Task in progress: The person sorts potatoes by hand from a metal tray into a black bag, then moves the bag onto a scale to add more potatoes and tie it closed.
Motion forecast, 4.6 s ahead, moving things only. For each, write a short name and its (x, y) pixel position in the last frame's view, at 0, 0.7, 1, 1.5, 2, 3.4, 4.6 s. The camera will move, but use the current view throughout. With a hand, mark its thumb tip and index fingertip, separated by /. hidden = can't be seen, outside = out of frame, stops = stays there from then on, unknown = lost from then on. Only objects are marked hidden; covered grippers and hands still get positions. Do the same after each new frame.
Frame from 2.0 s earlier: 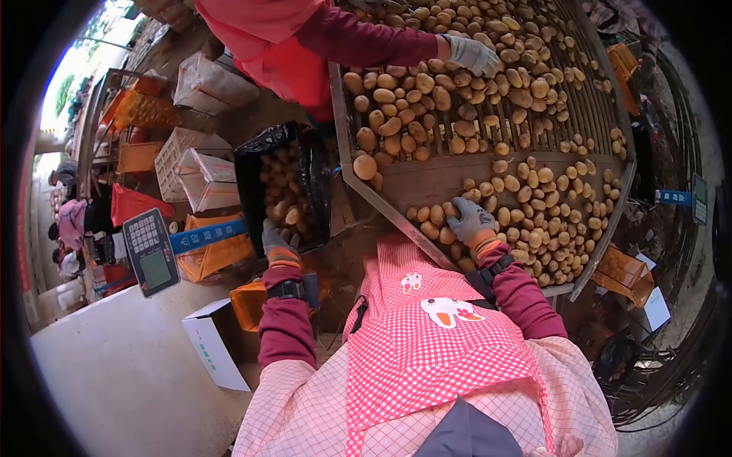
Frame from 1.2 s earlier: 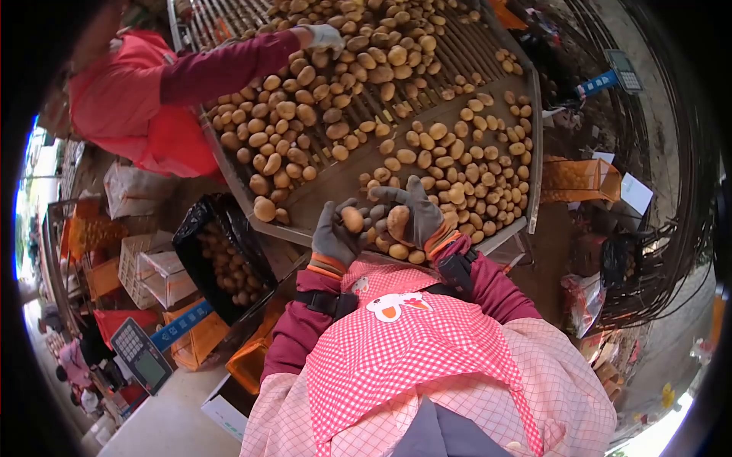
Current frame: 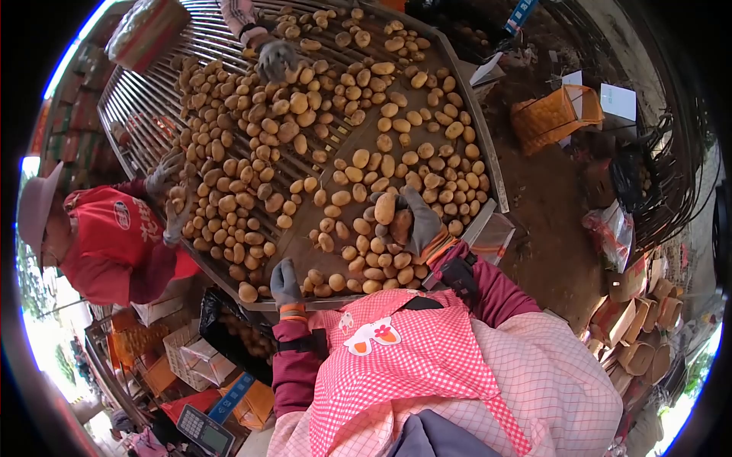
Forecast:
oblong potato: (385, 208) (421, 197) (435, 181) hidden hidden hidden hidden
left hand: (283, 264)/(289, 258) (302, 267)/(298, 277) (302, 267)/(297, 276) (302, 267)/(297, 275) (301, 267)/(298, 276) (299, 265)/(297, 275) (304, 254)/(317, 249)
right hand: (410, 186)/(377, 200) (429, 189)/(415, 195) (449, 190)/(443, 192) (505, 110)/(500, 110) (379, 151)/(382, 123) (394, 114)/(398, 106) (357, 185)/(351, 167)

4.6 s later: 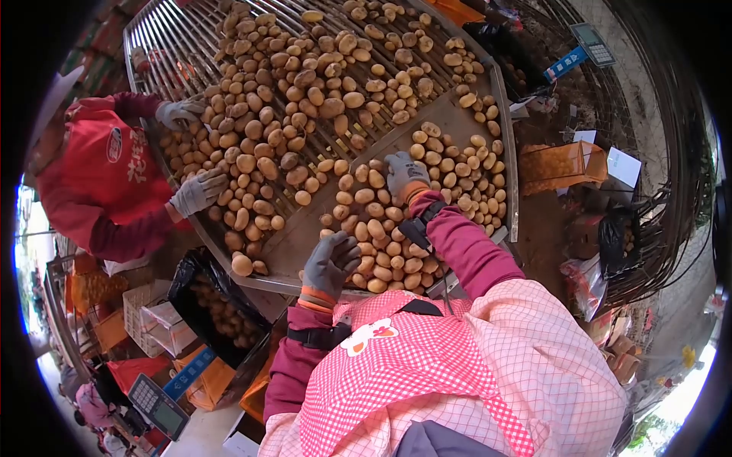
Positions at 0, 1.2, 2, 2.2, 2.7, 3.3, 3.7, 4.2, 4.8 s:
left hand: (331, 237)/(343, 235) (307, 263)/(319, 259) (316, 262)/(326, 260) (316, 263)/(327, 262) (319, 259)/(329, 259) (320, 262)/(328, 261) (322, 265)/(332, 262) (316, 265)/(332, 262) (313, 265)/(330, 261)
right hand: (389, 181)/(387, 162) (342, 223)/(336, 213) (476, 189)/(481, 181) (465, 194)/(469, 172) (542, 134)/(538, 135) (440, 196)/(452, 172) (418, 215)/(426, 186) (378, 262)/(369, 240) (409, 268)/(424, 266)

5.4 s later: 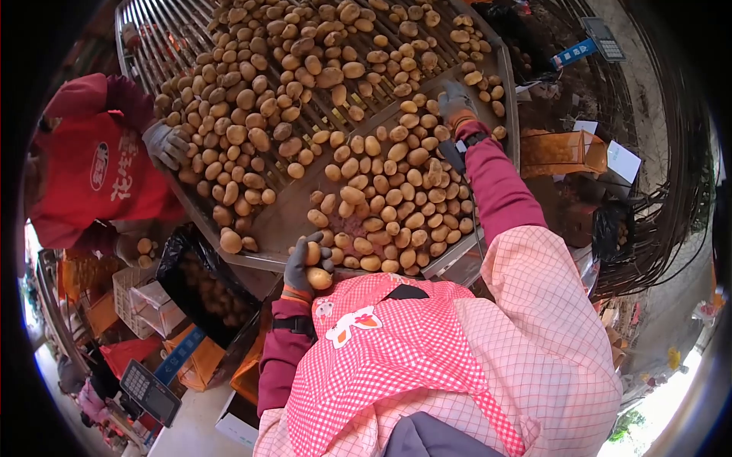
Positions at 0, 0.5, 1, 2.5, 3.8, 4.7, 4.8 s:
handful of potatoes: (317, 267) (320, 266) (303, 278) hidden hidden hidden hidden
left hand: (301, 240)/(321, 235) (311, 242)/(324, 232) (273, 256)/(304, 248) (249, 300)/(252, 296) (211, 329)/(210, 323) (247, 326)/(249, 319) (248, 332)/(244, 323)
right hand: (440, 95)/(443, 82) (394, 150)/(395, 137) (343, 223)/(334, 195) (352, 254)/(342, 236) (270, 273)/(245, 247) (258, 274)/(250, 249) (256, 271)/(250, 249)

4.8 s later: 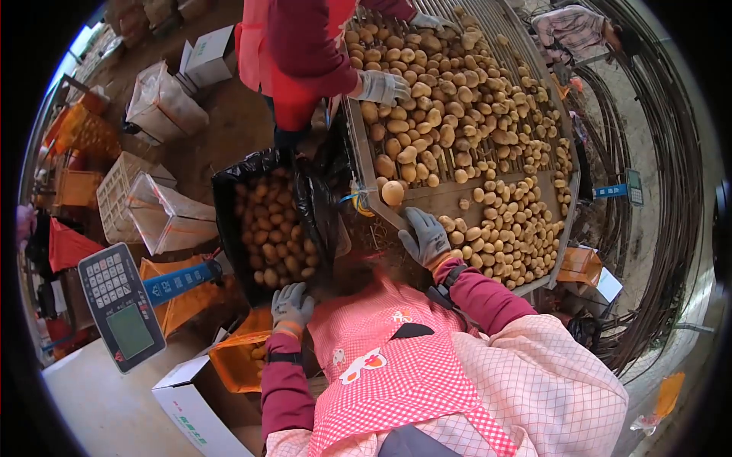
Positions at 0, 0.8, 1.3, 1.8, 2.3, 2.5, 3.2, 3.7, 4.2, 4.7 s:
small oval potato: hidden hidden hidden hidden hidden hidden (269, 271) (303, 286) (316, 275) (334, 268)
left hand: (309, 298)/(304, 286) (299, 331)/(298, 331) (301, 326)/(301, 326) (298, 329)/(298, 332) (294, 323)/(294, 322) (280, 280)/(285, 276) (260, 249)/(270, 250) (295, 262)/(308, 267) (307, 249)/(328, 251) (325, 240)/(346, 245)
right hand: (403, 232)/(411, 209) (438, 186)/(440, 171) (442, 128)/(450, 110) (453, 139)/(456, 127) (406, 161)/(402, 147) (419, 177)/(416, 162) (442, 269)/(453, 243) (455, 264)/(465, 244) (485, 259)/(489, 252) (462, 216)/(466, 209)

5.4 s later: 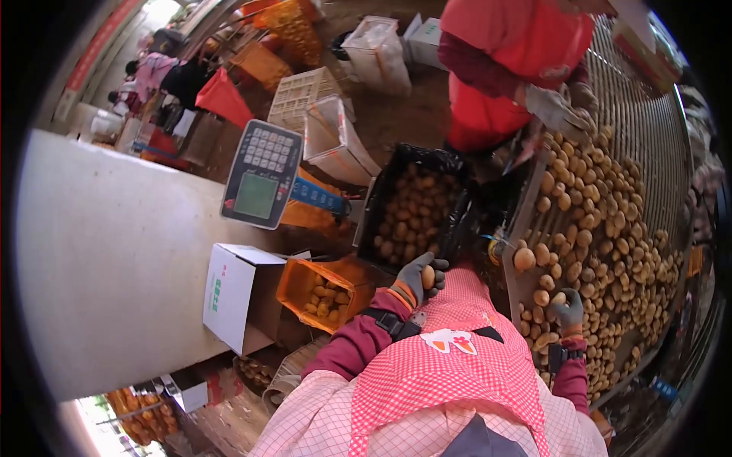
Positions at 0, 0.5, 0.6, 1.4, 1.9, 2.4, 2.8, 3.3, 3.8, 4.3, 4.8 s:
pink tying string: hidden hidden hidden hidden hidden hidden (461, 166) (369, 197) (307, 128) (259, 143) (282, 185)
small oval potato: (428, 276) (383, 285) (363, 292) (375, 275) hidden hidden hidden hidden hidden hidden hidden
pair of potatoes: (558, 299) (472, 276) (447, 278) hidden hidden hidden hidden hidden hidden hidden hidden
left hand: (430, 252)/(444, 265) (381, 261)/(399, 271) (360, 269)/(376, 276) (361, 263)/(376, 260) (355, 281)/(363, 280) (359, 304)/(366, 303) (359, 295)/(369, 293) (357, 307)/(366, 304) (353, 314)/(364, 309) (356, 312)/(365, 308) (361, 302)/(371, 300)
right hand: (554, 303)/(561, 292) (478, 266)/(467, 261) (448, 266)/(440, 265) (375, 268)/(375, 263) (448, 185)/(458, 179) (467, 171)/(477, 169) (451, 167)/(457, 174) (363, 116)/(366, 129) (251, 102)/(257, 106) (256, 159)/(250, 152) (351, 180)/(347, 173)

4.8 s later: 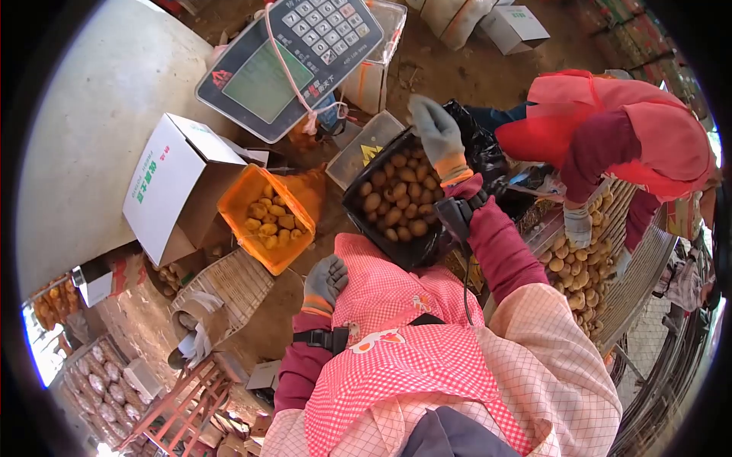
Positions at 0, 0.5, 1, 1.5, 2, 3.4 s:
black plastic bag of potatoes: (417, 189) (417, 189) (417, 189) (438, 187) (438, 190) (446, 210)
left hand: (325, 258)/(335, 258) (330, 275)/(336, 277) (327, 277)/(333, 277) (328, 257)/(334, 258) (359, 219)/(368, 220) (352, 239)/(352, 228)
right hand: (403, 124)/(399, 111) (402, 235)/(400, 227) (408, 202)/(414, 181) (461, 201)/(466, 193) (474, 322)/(471, 321) (519, 345)/(529, 320)

